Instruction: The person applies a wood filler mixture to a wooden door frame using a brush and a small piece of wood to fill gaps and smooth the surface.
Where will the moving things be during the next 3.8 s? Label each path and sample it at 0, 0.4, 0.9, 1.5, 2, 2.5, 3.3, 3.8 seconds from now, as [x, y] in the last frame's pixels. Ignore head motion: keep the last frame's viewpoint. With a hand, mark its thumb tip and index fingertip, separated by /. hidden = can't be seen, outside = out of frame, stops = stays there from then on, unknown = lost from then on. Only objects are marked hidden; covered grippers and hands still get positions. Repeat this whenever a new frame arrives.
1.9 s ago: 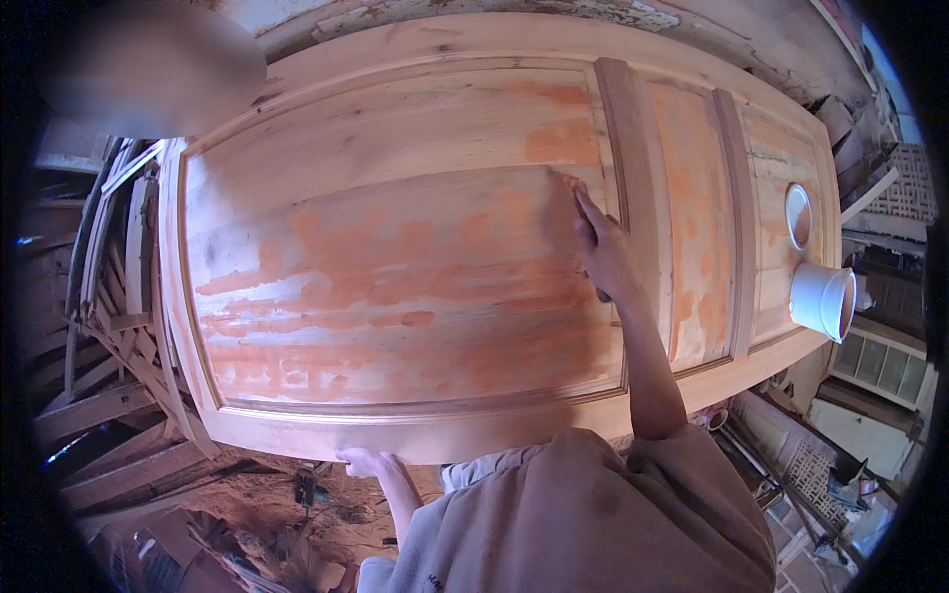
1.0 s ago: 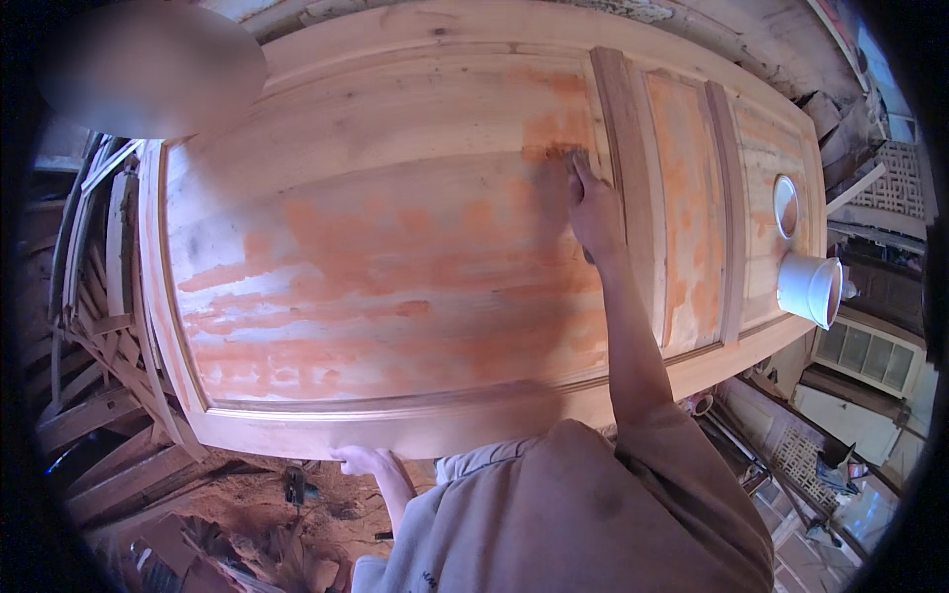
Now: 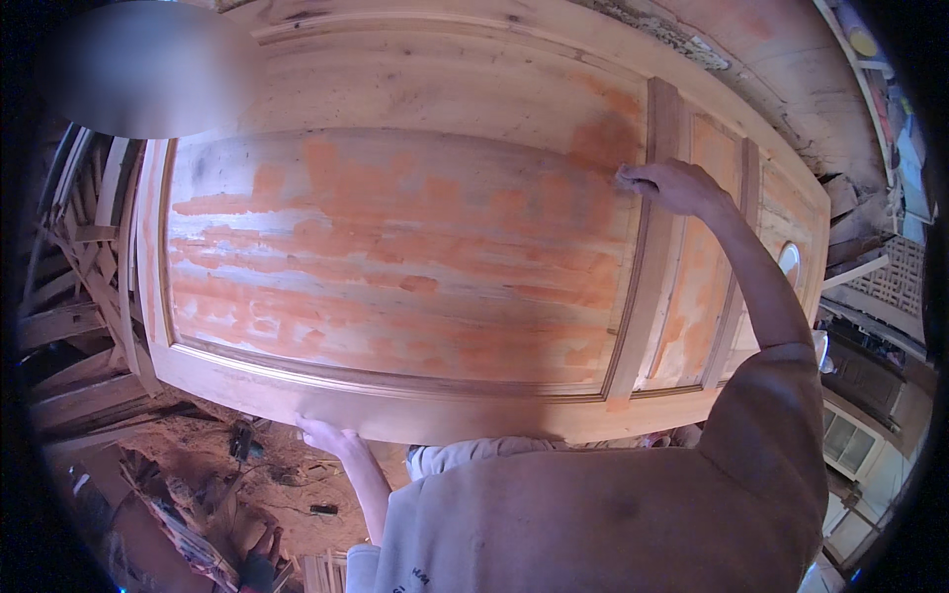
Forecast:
metal putty knife: [647, 182] [607, 224] [620, 251] [628, 248] [615, 217] [577, 217] [622, 231] [595, 197]
right hand: [635, 182]/[628, 174] [599, 211]/[603, 186] [619, 230]/[621, 208] [611, 225]/[610, 213] [593, 202]/[595, 191] [571, 196]/[578, 178] [600, 211]/[600, 198] [570, 177]/[573, 171]

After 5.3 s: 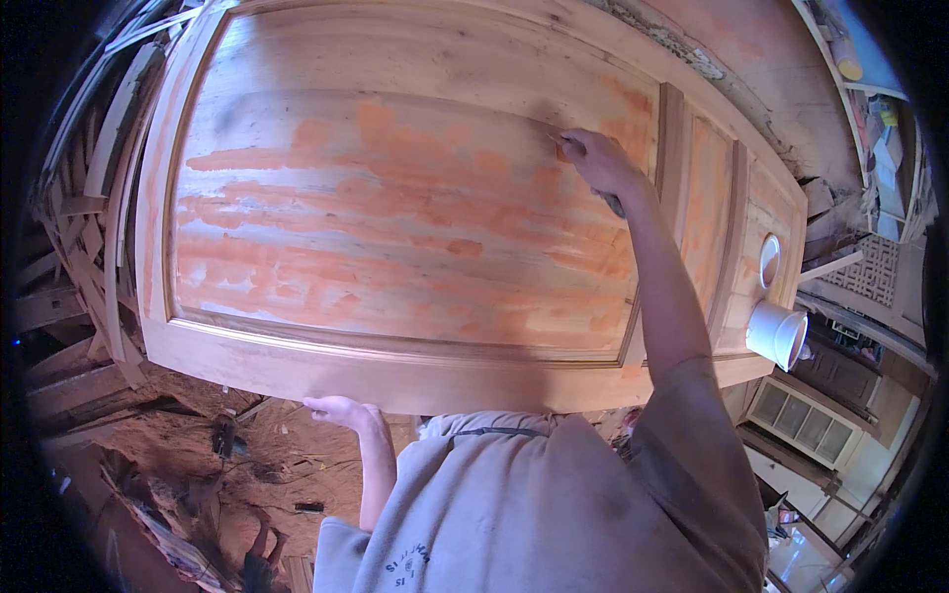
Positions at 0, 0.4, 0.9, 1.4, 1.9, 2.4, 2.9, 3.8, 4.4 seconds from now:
metal putty knife: [584, 166] [603, 200] [604, 194] [557, 222] [565, 185] [628, 296] [532, 208] [559, 162] [550, 158]
right hand: [565, 146]/[565, 136] [583, 194]/[579, 185] [582, 185]/[577, 177] [548, 215]/[552, 196] [550, 191]/[552, 185] [644, 274]/[622, 273] [526, 201]/[537, 172] [546, 146]/[542, 143] [535, 150]/[528, 146]

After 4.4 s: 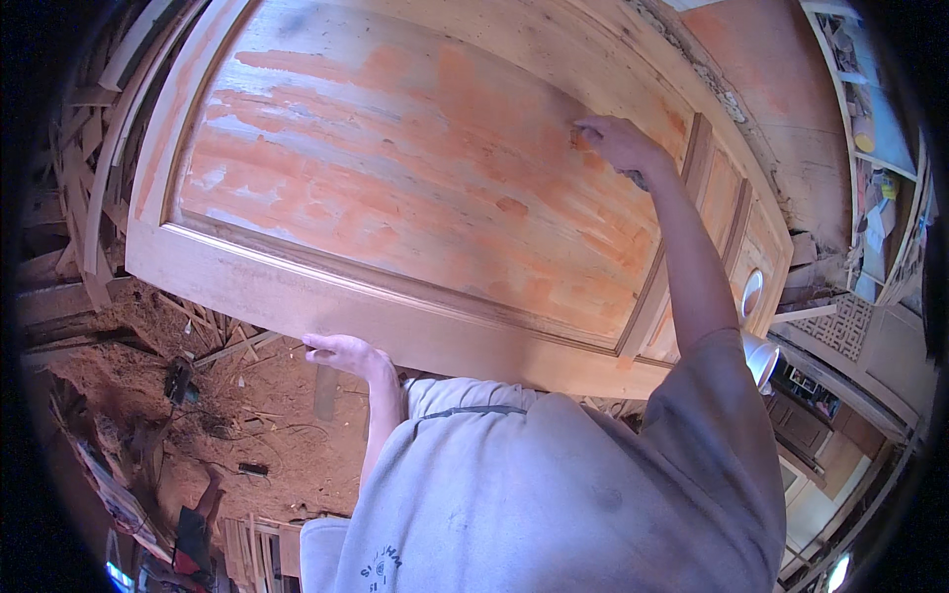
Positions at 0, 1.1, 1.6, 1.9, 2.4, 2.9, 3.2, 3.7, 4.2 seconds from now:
metal putty knife: [602, 148] [579, 139] [620, 179] [576, 147] [568, 142] [583, 115] [605, 141] [591, 165] [616, 140]
right hand: [593, 138]/[583, 133] [572, 139]/[564, 123] [600, 163]/[596, 150] [573, 133]/[577, 117] [569, 139]/[576, 118] [571, 107]/[564, 100] [588, 139]/[584, 131] [589, 148]/[586, 129] [600, 134]/[596, 129]

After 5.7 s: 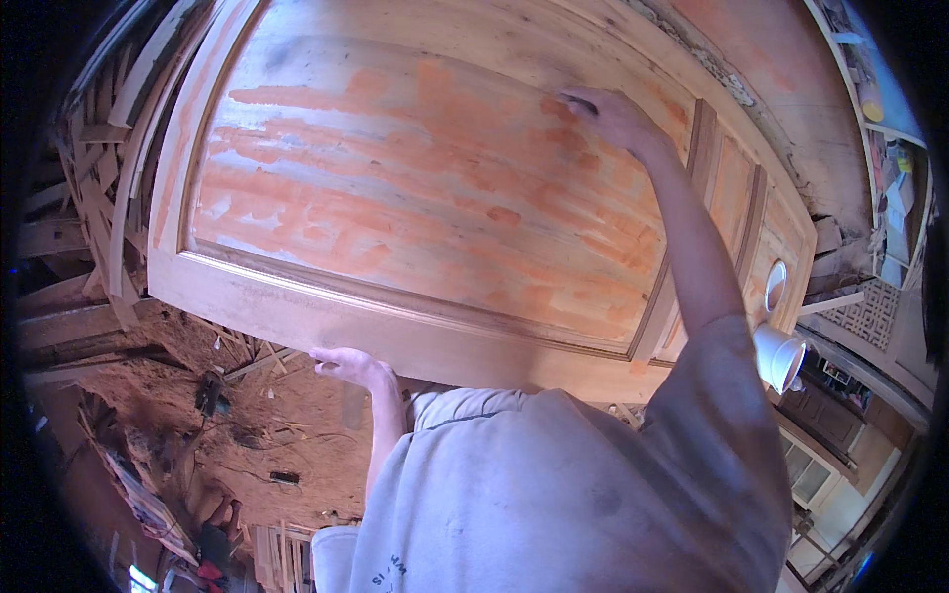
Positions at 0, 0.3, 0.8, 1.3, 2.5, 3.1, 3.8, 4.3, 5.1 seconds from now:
metal putty knife: [589, 113] [589, 116] [631, 147] [593, 129] [630, 145] [601, 151] [622, 132] [623, 112] [616, 148]
right hand: [578, 104]/[568, 88] [578, 118]/[567, 105] [609, 128]/[606, 112] [590, 124]/[585, 111] [621, 131]/[618, 111] [593, 134]/[593, 120] [610, 119]/[607, 113] [606, 104]/[600, 98] [612, 132]/[611, 117]

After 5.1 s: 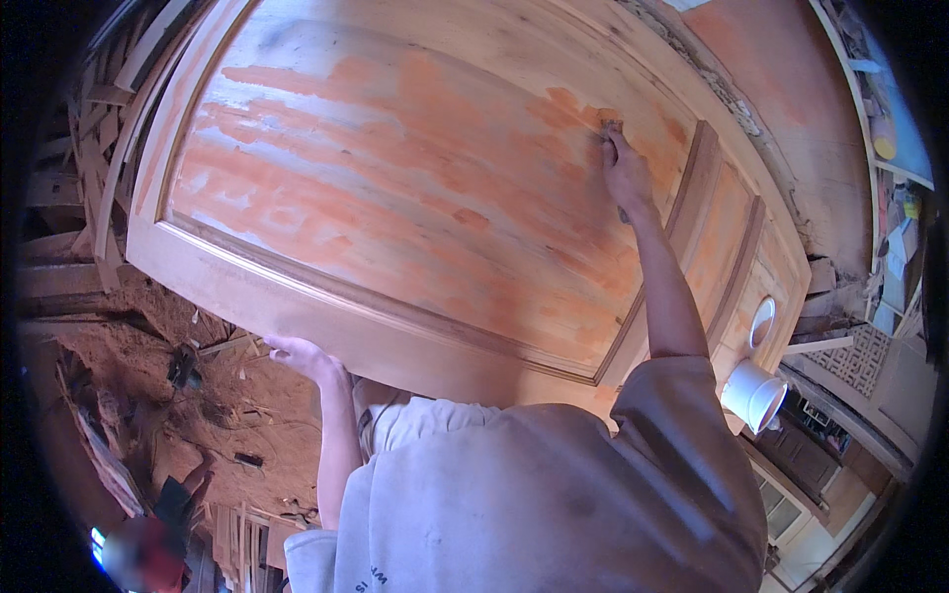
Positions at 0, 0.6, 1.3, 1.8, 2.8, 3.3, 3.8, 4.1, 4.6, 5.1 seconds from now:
metal putty knife: [612, 160] [636, 125] [657, 127] [649, 160] [598, 174] [585, 166] [583, 155] [567, 173] [609, 133] [677, 189]
right hand: [609, 143]/[611, 128] [623, 113]/[616, 103] [637, 117]/[633, 110] [629, 157]/[622, 147] [603, 151]/[610, 137] [587, 141]/[595, 130] [582, 131]/[589, 119] [578, 153]/[582, 143] [599, 137]/[593, 127] [656, 181]/[654, 170]

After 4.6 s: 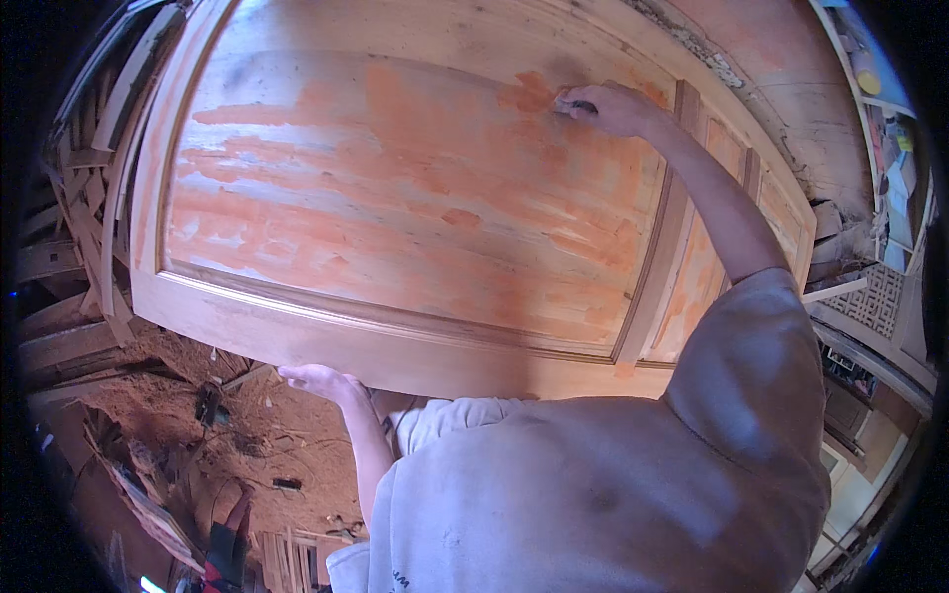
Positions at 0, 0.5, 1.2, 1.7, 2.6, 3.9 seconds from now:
metal putty knife: [581, 108] [662, 152] [612, 156] [617, 138] [635, 314] [670, 388]
left hand: [279, 370]/[294, 368] [282, 368]/[295, 363] [284, 362]/[297, 366] [283, 364]/[297, 364] [287, 353]/[304, 349] [636, 387]/[639, 366]
right hand: [572, 115]/[565, 106] [638, 148]/[635, 137] [608, 139]/[610, 118] [603, 127]/[597, 112] [654, 298]/[631, 310] [671, 386]/[660, 388]

